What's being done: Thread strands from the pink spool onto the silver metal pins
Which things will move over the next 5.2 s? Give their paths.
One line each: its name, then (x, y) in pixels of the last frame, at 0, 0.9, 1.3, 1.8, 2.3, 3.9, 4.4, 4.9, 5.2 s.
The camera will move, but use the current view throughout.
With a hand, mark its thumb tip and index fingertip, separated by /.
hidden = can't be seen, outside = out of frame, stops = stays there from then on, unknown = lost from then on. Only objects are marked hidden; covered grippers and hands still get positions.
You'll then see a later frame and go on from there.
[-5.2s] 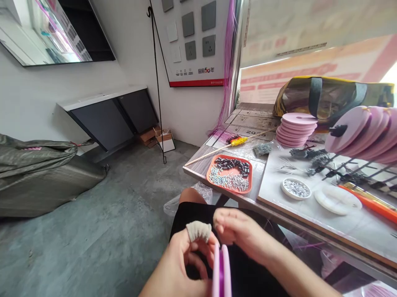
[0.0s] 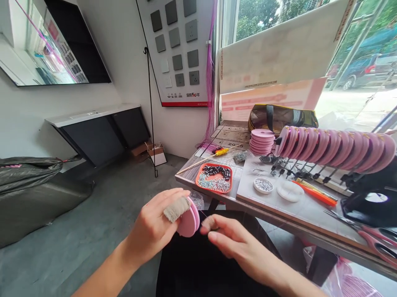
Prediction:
pink foam spool: (189, 217) (212, 283) (205, 277) (216, 218) (238, 184) (255, 180) stops
bundle of silver metal pins: hidden hidden hidden hidden hidden hidden (210, 158) (202, 229) (200, 228)
left hand: (177, 210)/(194, 198) (205, 278)/(203, 253) (201, 267)/(197, 254) (203, 212)/(217, 190) (229, 218)/(231, 222) (270, 159)/(274, 155) (216, 161)/(219, 159) (207, 231)/(211, 230) (206, 227)/(208, 240)
right hand: (207, 234)/(203, 232) (230, 267)/outside (221, 271)/outside (237, 224)/(231, 201) (247, 182)/(242, 172) unknown

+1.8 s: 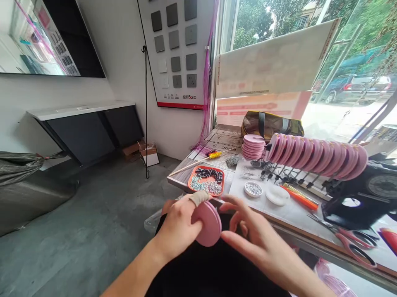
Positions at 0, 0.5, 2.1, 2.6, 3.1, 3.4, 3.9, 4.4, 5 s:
pink foam spool: (207, 224) (230, 189) (247, 186) stops
bundle of silver metal pins: hidden hidden hidden (205, 162) (193, 234) (191, 234) stops
left hand: (195, 217)/(209, 194) (221, 223)/(222, 227) (261, 166)/(265, 161) (210, 166)/(213, 163) (198, 237)/(202, 236) (197, 233)/(198, 246) (196, 236)/(198, 245) (196, 231)/(196, 248) (198, 235)/(199, 248)
right hand: (228, 230)/(223, 206) (239, 187)/(235, 177) unknown

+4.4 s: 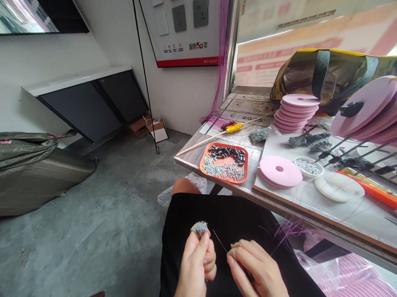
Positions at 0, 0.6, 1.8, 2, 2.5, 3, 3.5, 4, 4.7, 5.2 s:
bundle of silver metal pins: (201, 229) (201, 230) (216, 263) (213, 256) (152, 217) (195, 223) (197, 225) (199, 235) (192, 224) (225, 152)
thin pink strand: (221, 243) (221, 244) (221, 238) (221, 243) (222, 256) (218, 243) (215, 247) (223, 240) (222, 225) (222, 214)
left hand: (209, 228)/(209, 244) (211, 232)/(212, 242) (221, 251)/(217, 242) (224, 250)/(220, 243) (168, 208)/(170, 218) (206, 224)/(205, 234) (209, 226)/(208, 234) (216, 233)/(212, 238) (193, 203)/(193, 221) (222, 160)/(224, 161)
right hand: (233, 255)/(232, 271) (232, 258)/(233, 274) (232, 251)/(227, 262) (231, 251)/(224, 235) (228, 253)/(228, 269) (231, 250)/(228, 262) (228, 252)/(226, 266) (231, 247)/(231, 259) (224, 244)/(228, 265) (235, 223)/(225, 228)

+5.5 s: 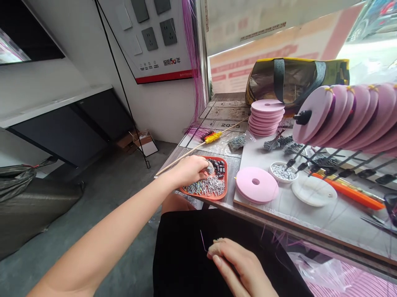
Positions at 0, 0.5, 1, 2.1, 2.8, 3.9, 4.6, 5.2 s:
bundle of silver metal pins: (209, 169) (208, 170) (170, 222) (170, 261) (175, 283) (162, 257) (185, 257) (187, 259)
thin pink strand: (203, 242) (199, 249) (209, 263) (201, 278) (203, 266) (201, 265) (198, 270) (202, 263)
left hand: (206, 176)/(209, 177) (205, 180)/(203, 181) (199, 230)/(191, 217) (199, 259)/(190, 244) (197, 264)/(194, 263) (194, 251)/(180, 235) (195, 253)/(197, 266) (198, 259)/(201, 266)
right hand: (216, 254)/(211, 264) (213, 264)/(209, 274) (224, 282)/(217, 285) (212, 288)/(207, 294) (213, 276)/(216, 296) (210, 276)/(212, 289) (207, 283)/outside (211, 274)/(213, 290)

